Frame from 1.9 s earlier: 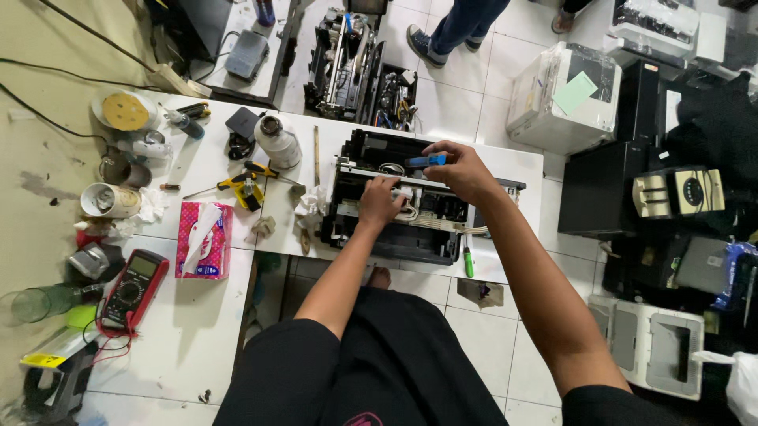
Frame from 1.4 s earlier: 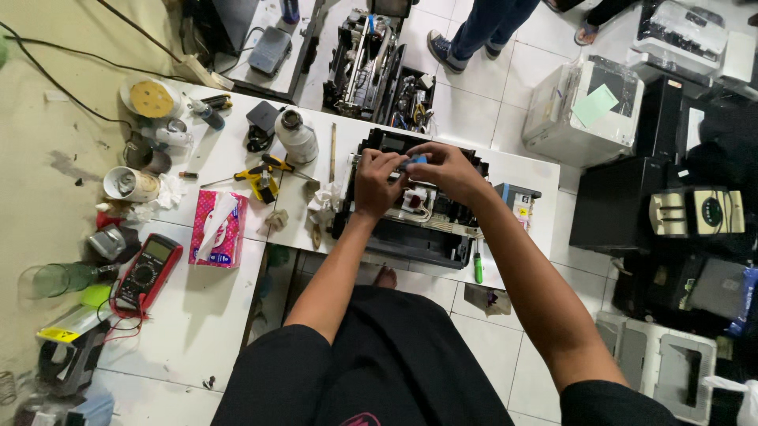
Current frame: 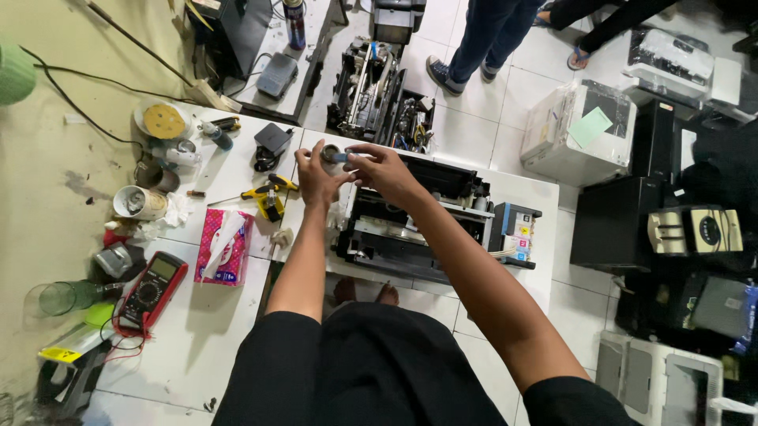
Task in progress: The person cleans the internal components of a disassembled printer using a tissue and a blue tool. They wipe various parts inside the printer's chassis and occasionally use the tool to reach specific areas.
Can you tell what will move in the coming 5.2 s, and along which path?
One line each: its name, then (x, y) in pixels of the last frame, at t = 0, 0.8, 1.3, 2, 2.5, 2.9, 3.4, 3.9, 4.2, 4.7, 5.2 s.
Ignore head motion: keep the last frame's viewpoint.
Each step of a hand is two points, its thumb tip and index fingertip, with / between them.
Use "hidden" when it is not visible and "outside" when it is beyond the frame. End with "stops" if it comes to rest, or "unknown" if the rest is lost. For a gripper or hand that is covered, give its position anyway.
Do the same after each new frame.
blue plastic syringe: (340, 157) (341, 158) (396, 145) (468, 191) (488, 228) (456, 231) (444, 227) (445, 223) (448, 224) (453, 227) (458, 232)
white ink damper with magenta ink: (418, 218) (418, 218) (418, 218) (418, 218) (423, 221) (441, 225) (435, 218) (439, 217) (441, 217) stops
left hand: (353, 177)/(323, 139) (354, 183)/(326, 144) (335, 173)/(303, 142) (411, 214)/(398, 207) (417, 227)/(419, 220) (429, 223)/(434, 217) (421, 225)/(422, 222) (422, 229)/(423, 231) (425, 228)/(424, 230) (424, 230)/(423, 229) (428, 228)/(425, 210)
right hand: (345, 156)/(345, 147) (347, 147)/(351, 142) (418, 140)/(413, 134) (484, 180)/(483, 183) (484, 204)/(484, 214) (441, 235)/(443, 218) (437, 225)/(444, 217) (437, 222)/(442, 214) (439, 222)/(443, 213) (442, 223)/(447, 215) (445, 226)/(453, 218)

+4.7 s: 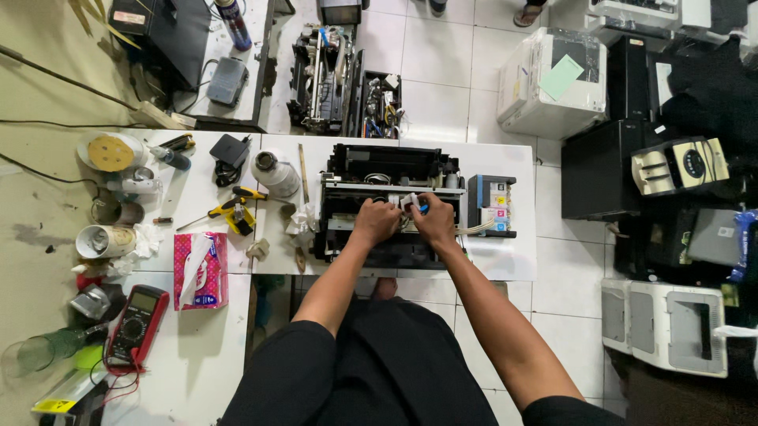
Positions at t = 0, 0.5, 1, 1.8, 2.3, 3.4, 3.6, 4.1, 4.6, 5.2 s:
blue plastic syringe: (424, 208) (432, 212) (432, 212) (432, 212) (432, 212) (440, 214) (439, 218) (444, 217) (448, 216) (403, 236)
left hand: (397, 216)/(396, 215) (400, 213)/(395, 195) (393, 196)/(394, 197) (397, 204)/(395, 206) (396, 204)/(395, 199) (351, 191)/(350, 200) (366, 209)/(365, 198) (381, 210)/(380, 213) (369, 199)/(370, 213) (419, 244)/(414, 234)
right hand: (412, 206)/(417, 197) (417, 209)/(424, 199) (419, 209)/(425, 200) (420, 208)/(425, 201) (419, 209)/(424, 202) (421, 211)/(430, 203) (416, 217)/(425, 208) (430, 202)/(431, 205) (452, 189)/(441, 188) (403, 209)/(399, 215)

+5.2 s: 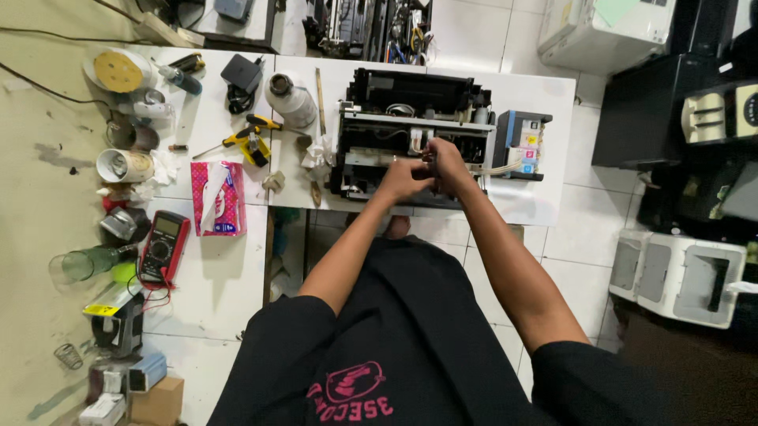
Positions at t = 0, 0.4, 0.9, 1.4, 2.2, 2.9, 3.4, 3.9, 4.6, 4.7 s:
blue plastic syringe: (424, 173) (390, 147) (386, 157) (400, 167) (407, 135) (531, 140) (529, 148) stops
left hand: (441, 182)/(436, 171) (401, 159)/(393, 155) (395, 171)/(383, 165) (396, 179)/(393, 169) (411, 153)/(395, 123) (418, 149)/(415, 133) (412, 143)/(410, 130) (407, 150)/(407, 130) stops
right hand: (425, 145)/(421, 151) (423, 142)/(426, 125) (415, 144)/(420, 126) (420, 135)/(420, 127) (410, 141)/(411, 138) (527, 149)/(533, 149) (535, 145)/(548, 143) (418, 139)/(420, 127) (418, 142)/(416, 131) (418, 145)/(415, 134)

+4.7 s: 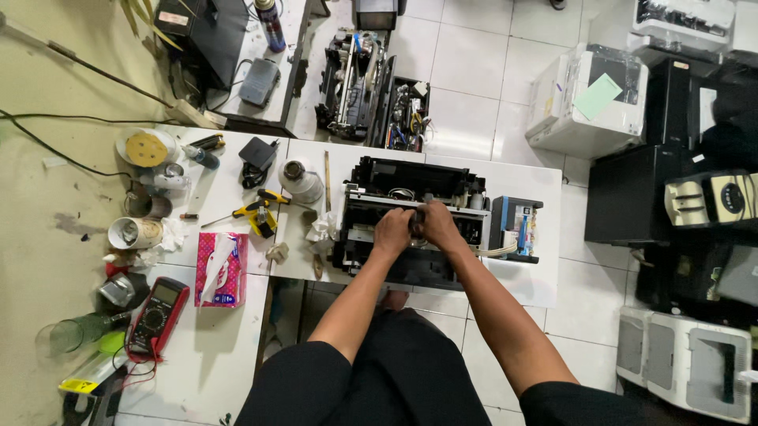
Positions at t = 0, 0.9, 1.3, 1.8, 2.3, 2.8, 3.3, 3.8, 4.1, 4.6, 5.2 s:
white ink damper with bluish tint: hidden hidden hidden hidden hidden hidden hidden (425, 222) (426, 240) (410, 247) (413, 252)
left hand: (408, 226)/(413, 213) (408, 230)/(409, 210) (407, 229)/(409, 210) (406, 228)/(408, 209) (404, 230)/(407, 209) (406, 228)/(409, 209) (411, 232)/(413, 208) (414, 239)/(414, 210) (421, 256)/(422, 226) (412, 264)/(408, 241) (407, 228)/(410, 210)
right hand: (420, 223)/(417, 213) (418, 219)/(415, 211) (416, 219)/(420, 210) (418, 218)/(419, 211) (417, 222)/(419, 210) (411, 215)/(419, 215) (412, 215)/(413, 207) (428, 233)/(431, 214) (424, 252)/(427, 235) (430, 237)/(434, 228) (417, 219)/(423, 212)

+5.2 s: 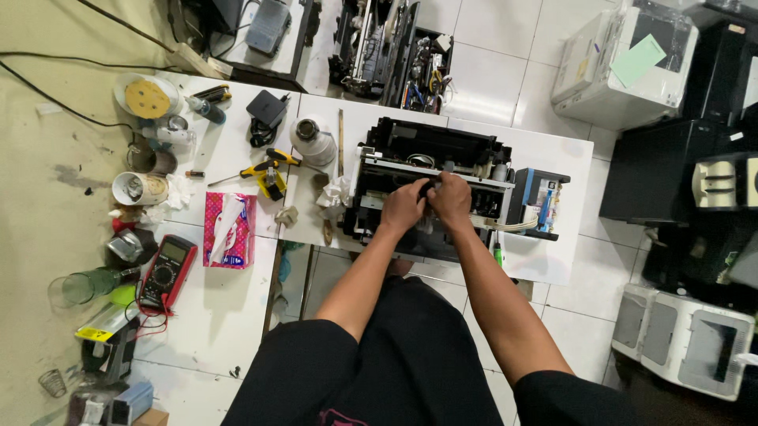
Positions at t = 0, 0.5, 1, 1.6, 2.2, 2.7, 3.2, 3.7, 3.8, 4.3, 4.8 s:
crumpled white tissue: (335, 193) (335, 193) (335, 193) (336, 190) (466, 236) (472, 246) (476, 238) (440, 204) (442, 204) (464, 195) (446, 206)
white ink damper with magenta ink: (443, 189) (447, 189) (441, 212) (438, 226) (456, 228) (452, 222) (448, 216) (430, 205) stops
left hand: (422, 197)/(427, 178) (426, 200)/(433, 180) (425, 215)/(441, 195) (338, 191)/(337, 193) (456, 241)/(465, 215) (447, 226)/(449, 224) (452, 225)/(455, 212) (434, 206)/(434, 191) stops
right hand: (433, 188)/(439, 181) (447, 193)/(455, 180) (449, 224)/(449, 211) (450, 236)/(447, 227) (464, 231)/(468, 221) (476, 233)/(479, 227) (489, 233)/(487, 222) (445, 202)/(444, 195) (450, 199)/(449, 192) (472, 189)/(474, 182) (455, 200)/(452, 193)

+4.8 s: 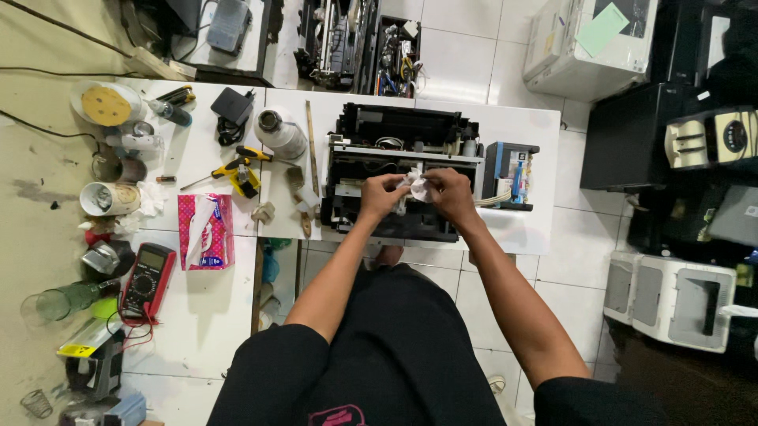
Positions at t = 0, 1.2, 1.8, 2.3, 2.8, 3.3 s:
crumpled white tissue: (418, 185) (440, 219) hidden hidden hidden hidden
white ink damper with magenta ink: (406, 183) (409, 203) (394, 207) (393, 205) (395, 204) hidden
left hand: (411, 187)/(406, 172) (396, 215)/(401, 203) (399, 213)/(401, 198) (400, 206)/(399, 194) (400, 203)/(400, 195) (416, 188)/(417, 180)
right hand: (426, 178)/(423, 171) (436, 188)/(441, 195) (415, 177)/(420, 160) (416, 171)/(422, 160) (416, 162)/(425, 169) (416, 163)/(419, 161)

